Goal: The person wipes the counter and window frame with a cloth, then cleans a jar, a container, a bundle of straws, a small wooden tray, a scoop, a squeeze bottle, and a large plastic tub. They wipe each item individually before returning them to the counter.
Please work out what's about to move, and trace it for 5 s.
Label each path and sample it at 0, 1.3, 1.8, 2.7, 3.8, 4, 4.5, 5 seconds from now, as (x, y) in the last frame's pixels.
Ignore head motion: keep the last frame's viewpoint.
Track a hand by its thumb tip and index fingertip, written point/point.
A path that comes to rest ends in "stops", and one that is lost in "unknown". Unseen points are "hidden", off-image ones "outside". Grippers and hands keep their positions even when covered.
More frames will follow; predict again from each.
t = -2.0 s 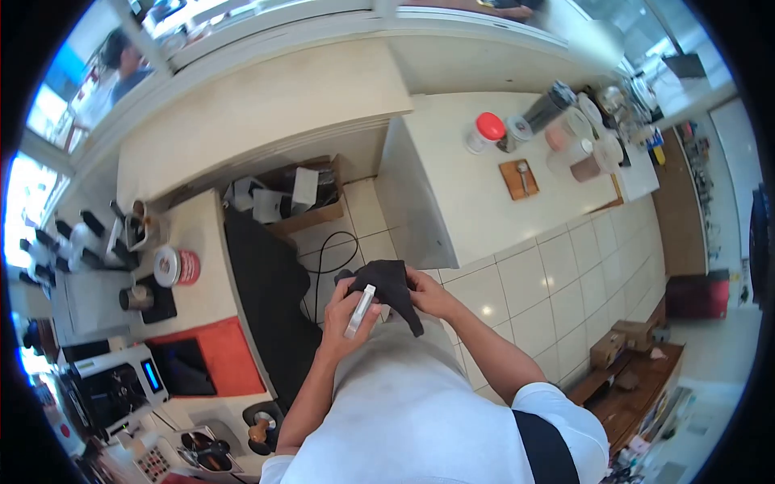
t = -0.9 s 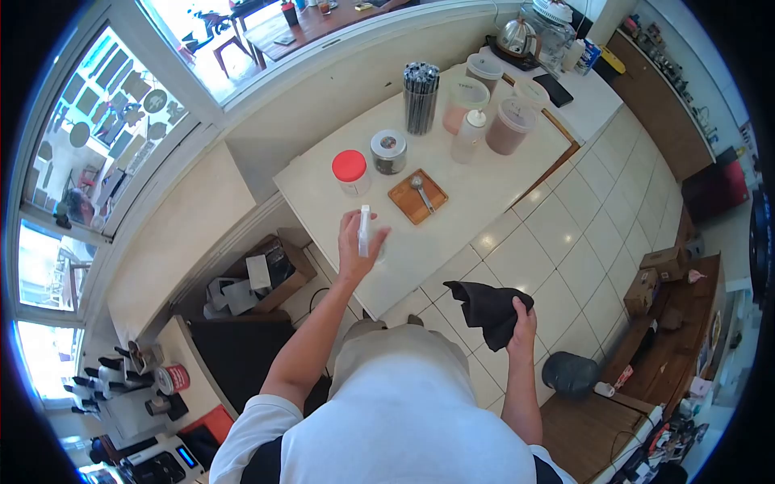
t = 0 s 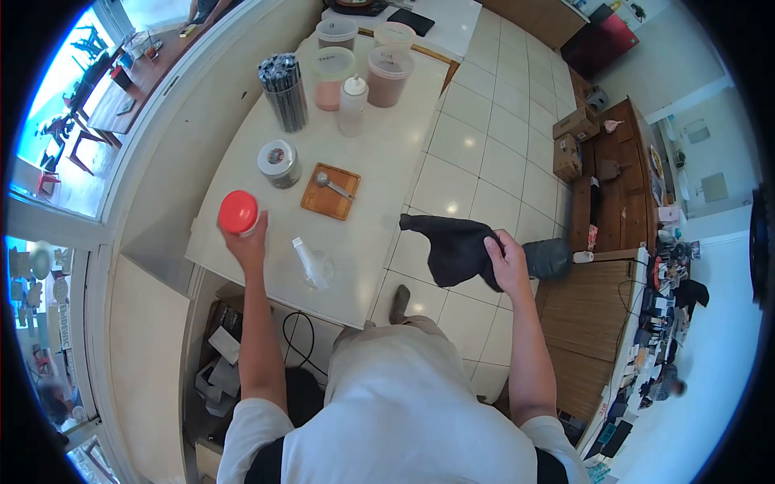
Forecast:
black cloth: (458, 249) (529, 236) (524, 202) (555, 210) (540, 231) (546, 224) (521, 198) (552, 240)
jar with red lid: (241, 215) (511, 225) (516, 211) (545, 189) (508, 198) (504, 205) (521, 208) (541, 201)
left hand: (264, 213)/(225, 207) (523, 238)/(517, 206) (540, 228)/(498, 195) (561, 202)/(523, 174) (524, 212)/(493, 185) (513, 220)/(495, 188) (528, 224)/(522, 190) (548, 218)/(531, 180)
right hand: (487, 239)/(486, 242) (523, 199)/(512, 203) (544, 181)/(523, 179) (565, 165)/(528, 155) (524, 217)/(507, 193) (536, 201)/(518, 182) (534, 178)/(514, 180) (531, 217)/(524, 189)

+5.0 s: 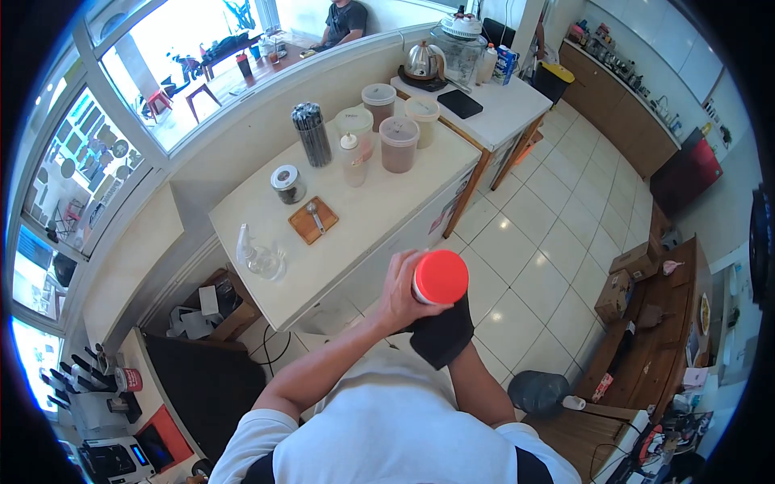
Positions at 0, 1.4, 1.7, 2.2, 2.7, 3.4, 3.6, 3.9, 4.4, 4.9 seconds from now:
black cloth: (443, 330) (389, 331) (352, 331) (361, 330) hidden hidden hidden hidden hidden hidden
jar with red lid: (438, 280) (375, 291) (324, 293) (326, 290) (187, 205) (240, 209) stops
glass jar with silver lid: (288, 184) (288, 184) (288, 184) (288, 184) (288, 184) (288, 184) (288, 184) (289, 181) (279, 166) (331, 237)
left hand: (448, 305)/(425, 250) (388, 318)/(351, 272) (344, 310)/(299, 280) (345, 307)/(306, 277) (202, 212)/(170, 199) (249, 214)/(228, 204) (248, 206)/(218, 184) (292, 195)/(267, 175) (283, 177)/(264, 157) (328, 261)/(310, 205)
right hand: (419, 292)/(432, 264) (349, 322)/(355, 278) (313, 321)/(316, 292) (328, 321)/(328, 293) unknown

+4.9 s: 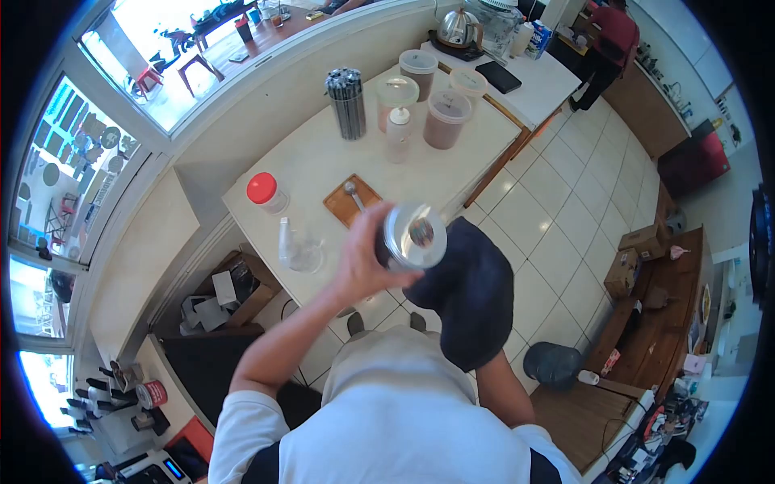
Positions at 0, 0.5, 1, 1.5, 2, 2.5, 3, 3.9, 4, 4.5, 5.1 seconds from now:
black cloth: hidden (444, 303) (467, 282) (470, 283) (482, 273) (477, 286) (484, 291) (524, 291) (524, 298) (534, 289) (501, 293)
glass jar with silver lid: (411, 238) (434, 247) (454, 255) (466, 251) (462, 252) (472, 246) (479, 248) (496, 266) (497, 266) (494, 286) (353, 178)
left hand: (414, 270)/(393, 205) (448, 300)/(441, 268) (479, 276)/(436, 239) (486, 273)/(442, 233) (479, 283)/(437, 234) (490, 285)/(450, 232) (498, 282)/(465, 236) (510, 303)/(480, 236) (509, 300)/(482, 235) (494, 314)/(491, 255) (380, 181)/(333, 180)

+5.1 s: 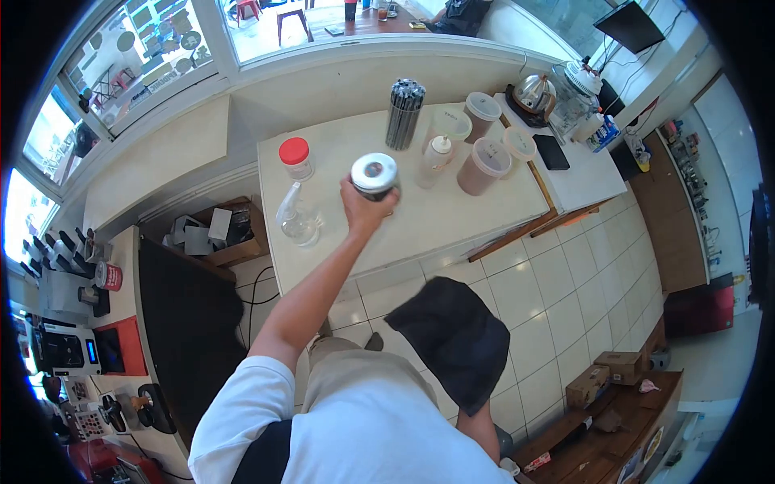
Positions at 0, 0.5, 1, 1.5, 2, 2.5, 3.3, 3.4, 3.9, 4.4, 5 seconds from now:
black cloth: (454, 339) (470, 354) (476, 347) (433, 312) (375, 330) (317, 386) (398, 283) (398, 272) (394, 256) (392, 256) (438, 247)
glass jar with silver lid: (374, 178) (330, 146) stops
left hand: (395, 192)/(356, 172) (349, 151)/(310, 151) (460, 349)/(484, 313) (417, 317)/(418, 309) (365, 345)/(382, 344) (235, 367)/(252, 369) (274, 294)/(280, 296) (299, 296)/(302, 300) (327, 254)/(326, 262) (333, 256)/(323, 254) (394, 280)/(403, 280)
right hand: (452, 345)/(469, 326) (466, 355)/(480, 341) (476, 336)/(473, 324) (440, 317)/(443, 312) (366, 362)/(369, 328) (411, 361)/(404, 352) (540, 256)/(537, 249) (521, 257)/(520, 252) (448, 227)/(456, 228) (434, 247)/(440, 251) (440, 258)/(448, 256)

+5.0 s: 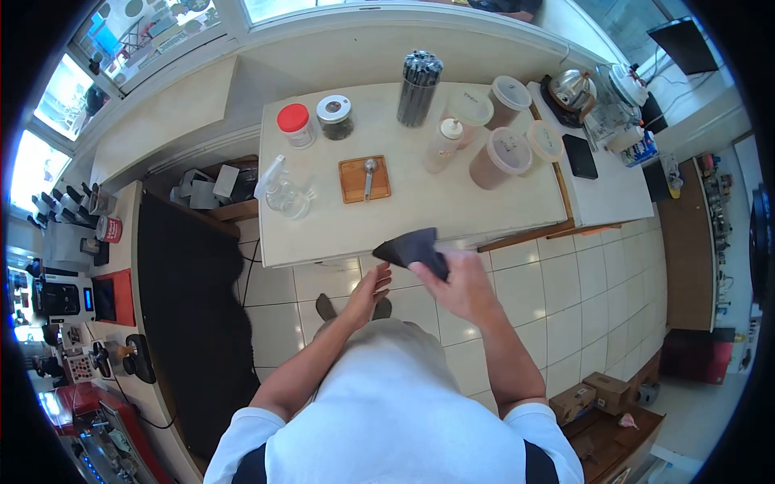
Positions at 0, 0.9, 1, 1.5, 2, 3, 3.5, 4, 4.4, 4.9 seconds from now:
black cloth: (414, 252) (460, 274) (468, 278) (497, 307) (486, 293) (429, 248) (420, 230) (406, 234) (412, 272) (400, 239)
clear holder of wrapped black straws: (418, 90) (418, 90) (418, 90) (418, 84) (393, 86) (387, 233) (369, 211) (380, 223) (358, 213) (357, 202)
left hand: (375, 270)/(387, 270) (436, 240)/(434, 243) (433, 209)/(417, 191) (432, 99)/(391, 79) (419, 96)/(377, 75) (413, 284)/(376, 223) (398, 264)/(369, 204) (391, 280)/(368, 212) (337, 246)/(343, 194) (364, 227)/(341, 189)
right hand: (412, 265)/(425, 263) (475, 269)/(458, 260) (487, 272)/(472, 261) (516, 295)/(501, 286) (508, 286)/(491, 274) (450, 232)/(420, 219) (436, 241)/(428, 203) (411, 228)/(406, 204) (424, 229)/(400, 212) (411, 236)/(410, 223)

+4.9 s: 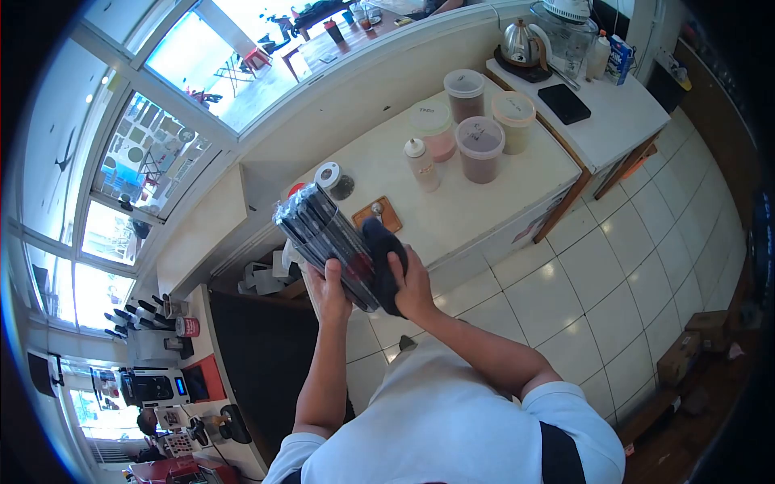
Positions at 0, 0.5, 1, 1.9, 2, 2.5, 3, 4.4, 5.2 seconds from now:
black cloth: (385, 261) (398, 268) (401, 267) (486, 260) (490, 272) (473, 295) (448, 292) (436, 258) (431, 244)
clear holder of wrapped black straws: (332, 246) (350, 244) (357, 249) (401, 211) (407, 208) (416, 210) (416, 210) (416, 210) (427, 213)
left hand: (332, 263)/(325, 241) (332, 262)/(330, 239) (344, 275)/(350, 246) (425, 240)/(384, 212) (428, 236)/(389, 210) (436, 253)/(399, 230) (454, 322)/(447, 299) (374, 275)/(367, 268) (436, 251)/(406, 212)
right hand: (388, 256)/(393, 246) (398, 230)/(367, 244) (393, 226)/(363, 241) (494, 239)/(492, 233) (503, 250)/(502, 243) (500, 268)/(477, 267) (460, 278)/(446, 283) (509, 249)/(504, 234) (451, 214)/(439, 212)

